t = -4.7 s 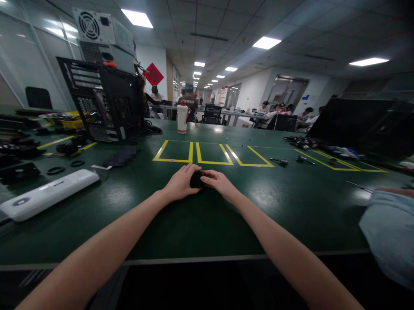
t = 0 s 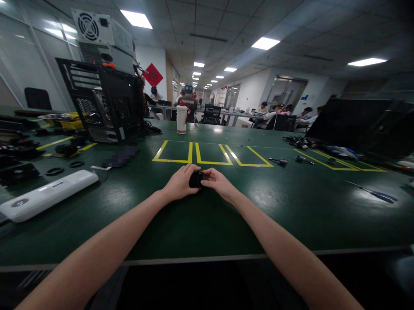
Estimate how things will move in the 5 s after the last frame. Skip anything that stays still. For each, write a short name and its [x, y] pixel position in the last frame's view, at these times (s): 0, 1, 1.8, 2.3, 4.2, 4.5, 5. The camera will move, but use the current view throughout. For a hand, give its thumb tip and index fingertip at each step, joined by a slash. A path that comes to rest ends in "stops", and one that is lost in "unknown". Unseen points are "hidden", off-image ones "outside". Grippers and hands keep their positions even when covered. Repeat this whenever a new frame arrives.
black plastic housing: [195, 179] [192, 175] [204, 170] [204, 181] [74, 214] [102, 201] [194, 175]
black threaded ring: [201, 179] [209, 185] [230, 176] [228, 180] [228, 248] [228, 243] [200, 176]
left hand: [199, 188]/[202, 170] [198, 181]/[194, 166] [209, 175]/[203, 164] [209, 189]/[207, 173] [80, 217]/[91, 197] [109, 206]/[114, 189] [197, 183]/[199, 171]
right hand: [201, 182]/[202, 174] [206, 194]/[203, 179] [228, 181]/[227, 171] [226, 186]/[224, 175] [218, 248]/[212, 239] [218, 239]/[211, 232] [200, 173]/[198, 169]

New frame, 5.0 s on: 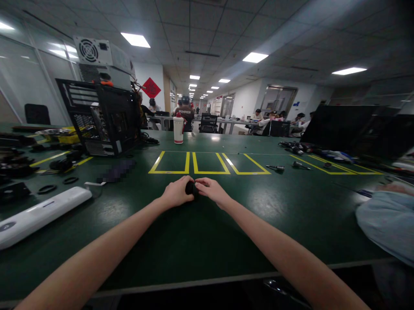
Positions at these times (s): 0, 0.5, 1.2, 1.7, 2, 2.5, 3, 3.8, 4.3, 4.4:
right hand: [196, 186]/[194, 182] [197, 187]/[196, 181] [199, 190]/[198, 184] [198, 189]/[198, 182] [198, 191]/[198, 185] [197, 195]/[198, 185] [197, 192]/[197, 183] [197, 190]/[198, 184] stops

